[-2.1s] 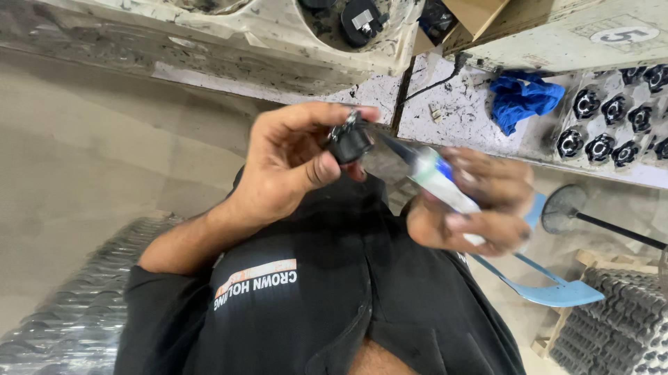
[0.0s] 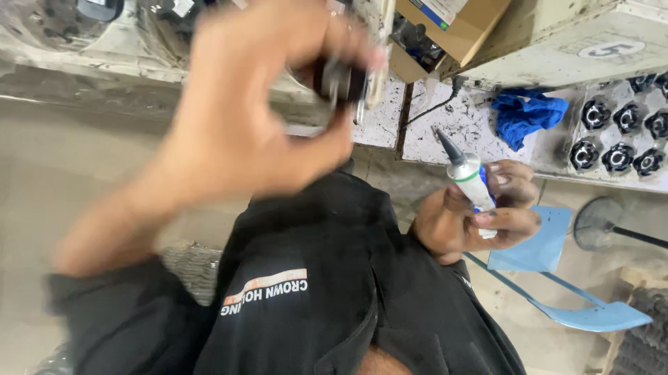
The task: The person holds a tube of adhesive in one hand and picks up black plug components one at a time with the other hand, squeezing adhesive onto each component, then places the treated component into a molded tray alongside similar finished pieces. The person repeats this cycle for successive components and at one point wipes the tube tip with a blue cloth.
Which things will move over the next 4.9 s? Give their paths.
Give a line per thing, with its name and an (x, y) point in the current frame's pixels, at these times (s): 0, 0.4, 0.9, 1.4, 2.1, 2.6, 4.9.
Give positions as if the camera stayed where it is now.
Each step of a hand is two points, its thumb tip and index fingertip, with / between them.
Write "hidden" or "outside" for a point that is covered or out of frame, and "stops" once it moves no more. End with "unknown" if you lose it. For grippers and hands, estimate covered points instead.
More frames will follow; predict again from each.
adhesive tube with black nozzle: (472, 185) (428, 199) (393, 203) (392, 206) (407, 206) (392, 200) (426, 186)
black plug component: (342, 81) (340, 151) (322, 157) (321, 157) (329, 172) (327, 172) hidden
left hand: (356, 116)/(374, 64) (345, 164)/(329, 129) (318, 167)/(308, 136) (320, 174)/(313, 138) (320, 193)/(322, 151) (313, 192)/(322, 158) unknown
right hand: (457, 189)/(489, 216) (418, 211)/(457, 224) (380, 230)/(411, 228) (379, 233)/(406, 232) (397, 215)/(426, 235) (383, 216)/(410, 228) (419, 196)/(453, 212)

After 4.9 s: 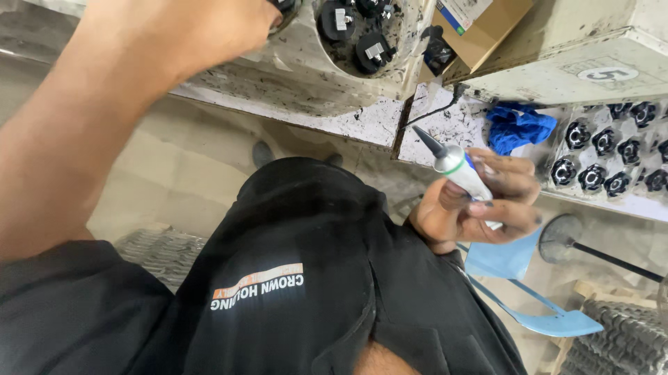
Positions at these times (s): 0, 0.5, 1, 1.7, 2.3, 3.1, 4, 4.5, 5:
adhesive tube with black nozzle: (461, 174) (461, 184) (430, 186) (423, 188) (419, 182) (432, 183) (458, 186) (450, 180) (470, 178)
black plug component: hidden (341, 135) (354, 124) (355, 126) (356, 125) (364, 148) (315, 67) (280, 8) (280, 8)
right hand: (457, 182)/(483, 202) (447, 189)/(489, 213) (429, 194)/(458, 212) (398, 214)/(432, 218) (398, 215)/(435, 209) (427, 187)/(446, 212) (443, 194)/(473, 213) (434, 185)/(470, 208) (456, 184)/(487, 205)

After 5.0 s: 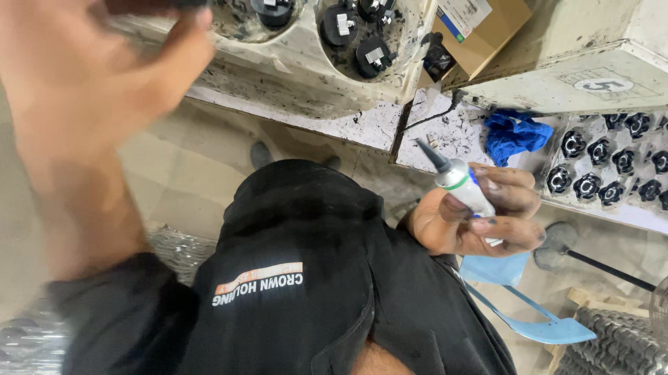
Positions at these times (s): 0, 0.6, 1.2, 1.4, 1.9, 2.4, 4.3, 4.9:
adhesive tube with black nozzle: (466, 189) (408, 183) (402, 188) (403, 188) (402, 189) (418, 179) (427, 166) (412, 165)
black plug component: hidden (327, 137) (332, 136) (334, 136) (332, 132) (346, 141) hidden hidden
right hand: (451, 195)/(482, 216) (391, 184)/(438, 207) (379, 218)/(411, 216) (382, 219)/(413, 216) (377, 217)/(412, 216) (401, 183)/(436, 203) (413, 174)/(448, 192) (399, 169)/(432, 185)

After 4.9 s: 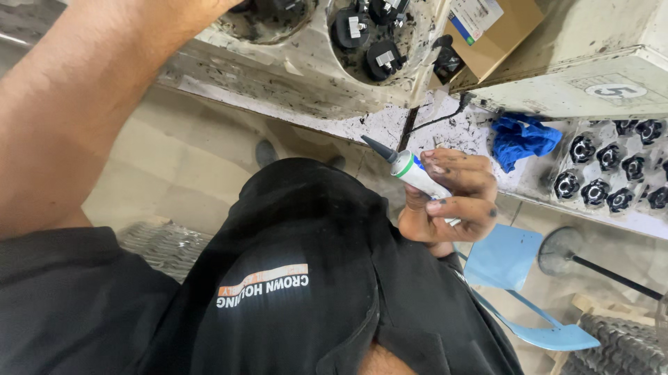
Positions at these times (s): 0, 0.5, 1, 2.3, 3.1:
adhesive tube with black nozzle: (419, 176) (454, 177) (417, 187) (411, 195) (422, 187)
black plug component: hidden (257, 20) (341, 142) (343, 137) (354, 151)
right hand: (405, 179)/(439, 197) (447, 189)/(477, 202) (395, 196)/(442, 214) (389, 227)/(424, 224) (394, 204)/(430, 218)

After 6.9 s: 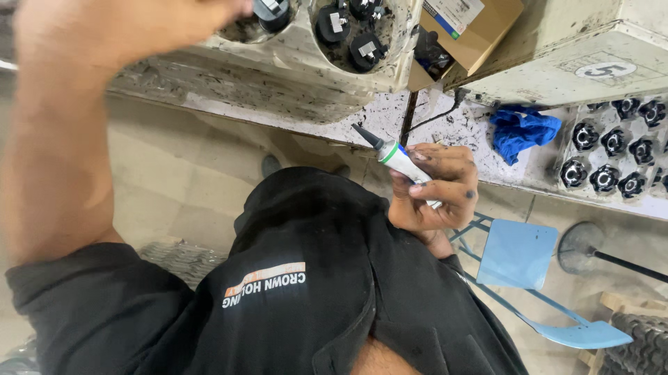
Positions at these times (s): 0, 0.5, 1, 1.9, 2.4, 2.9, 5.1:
adhesive tube with black nozzle: (406, 167) (405, 167) (437, 158) (401, 188) (405, 193) (402, 190) (495, 194)
right hand: (392, 171)/(418, 185) (392, 169)/(420, 188) (420, 164)/(454, 185) (378, 213)/(412, 211) (379, 225)/(416, 218) (378, 212)/(417, 216) (490, 191)/(506, 217)

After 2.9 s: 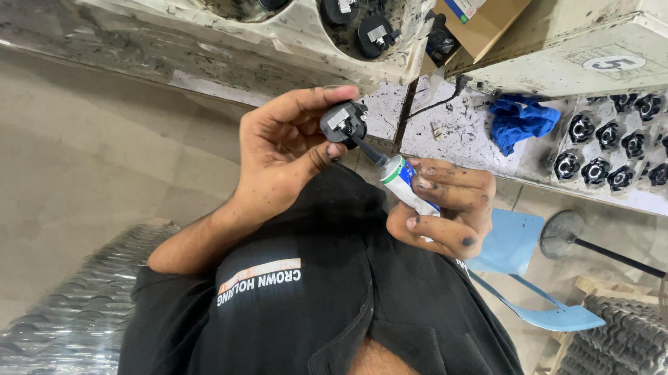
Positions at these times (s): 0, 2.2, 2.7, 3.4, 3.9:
adhesive tube with black nozzle: (406, 184) (502, 191) (549, 219) (546, 200) (544, 197)
left hand: (343, 147)/(339, 101) (359, 35)/outside (370, 33)/(371, 29) (365, 16)/(363, 25) (356, 33)/(370, 46)
right hand: (379, 206)/(420, 212) (498, 188)/(511, 215) (549, 223)/(556, 248) (542, 201)/(553, 225) (541, 200)/(552, 224)

